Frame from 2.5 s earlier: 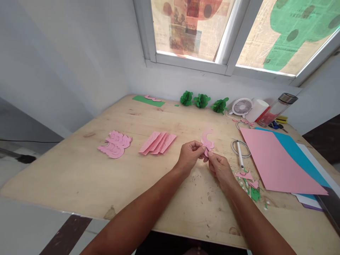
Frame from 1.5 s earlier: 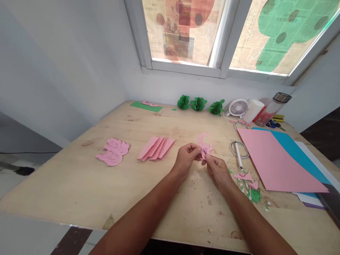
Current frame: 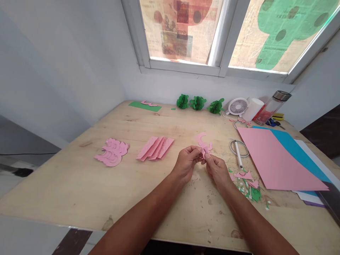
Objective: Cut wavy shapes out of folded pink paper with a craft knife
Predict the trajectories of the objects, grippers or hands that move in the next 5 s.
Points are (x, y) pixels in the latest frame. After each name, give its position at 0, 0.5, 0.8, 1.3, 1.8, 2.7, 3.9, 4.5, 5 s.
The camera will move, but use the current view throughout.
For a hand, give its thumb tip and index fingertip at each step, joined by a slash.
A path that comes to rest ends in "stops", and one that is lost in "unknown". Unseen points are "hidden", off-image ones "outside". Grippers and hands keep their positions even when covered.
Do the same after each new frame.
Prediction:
pink folded paper cutout: (204, 147) (204, 146) (204, 146) (207, 149) (206, 152) (206, 154) (204, 150) (205, 148) (204, 147)
small black craft snips: (206, 159) (206, 159) (206, 158) (219, 150) (215, 154) (222, 151) (213, 155) (211, 152) (207, 155)
left hand: (203, 149)/(202, 153) (203, 149)/(203, 153) (203, 149)/(202, 152) (206, 152)/(204, 155) (206, 151)/(202, 158) (210, 157)/(205, 162) (205, 150)/(201, 155) (204, 150)/(202, 152) (204, 149)/(202, 152)
right hand: (206, 154)/(203, 165) (207, 155)/(204, 165) (208, 153)/(204, 164) (211, 152)/(211, 155) (207, 156)/(209, 161) (216, 151)/(212, 154) (206, 158)/(207, 162) (213, 152)/(210, 163) (208, 154)/(207, 166)

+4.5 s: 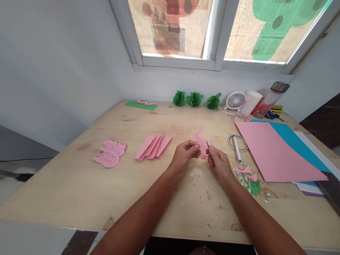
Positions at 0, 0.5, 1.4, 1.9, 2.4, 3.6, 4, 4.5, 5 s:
pink folded paper cutout: (202, 144) (201, 143) (201, 143) (201, 143) (201, 143) (202, 144) (206, 149) (204, 151) (203, 152)
small black craft snips: (208, 148) (204, 151) (205, 153) (204, 153) (204, 152) hidden (217, 146) (213, 149) (214, 155)
left hand: (201, 146)/(200, 148) (201, 146)/(200, 149) (202, 146)/(200, 149) (201, 145)/(200, 149) (201, 145)/(200, 149) (202, 146)/(200, 149) (207, 153)/(205, 155) (202, 147)/(200, 150) (201, 146)/(200, 150)
right hand: (210, 148)/(208, 159) (205, 150)/(205, 162) stops

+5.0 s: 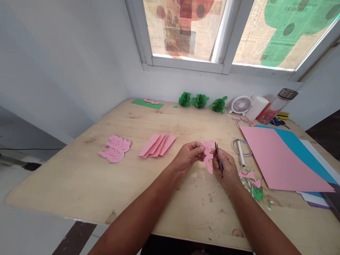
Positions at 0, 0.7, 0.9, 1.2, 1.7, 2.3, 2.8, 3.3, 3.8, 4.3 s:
small black craft snips: (219, 157) (211, 158) (211, 154) hidden hidden hidden hidden hidden hidden hidden
right hand: (219, 150)/(212, 156) (211, 153)/(213, 166) (211, 154)/(212, 165) (210, 155)/(211, 165) (209, 154)/(207, 162) (209, 154)/(207, 163) stops

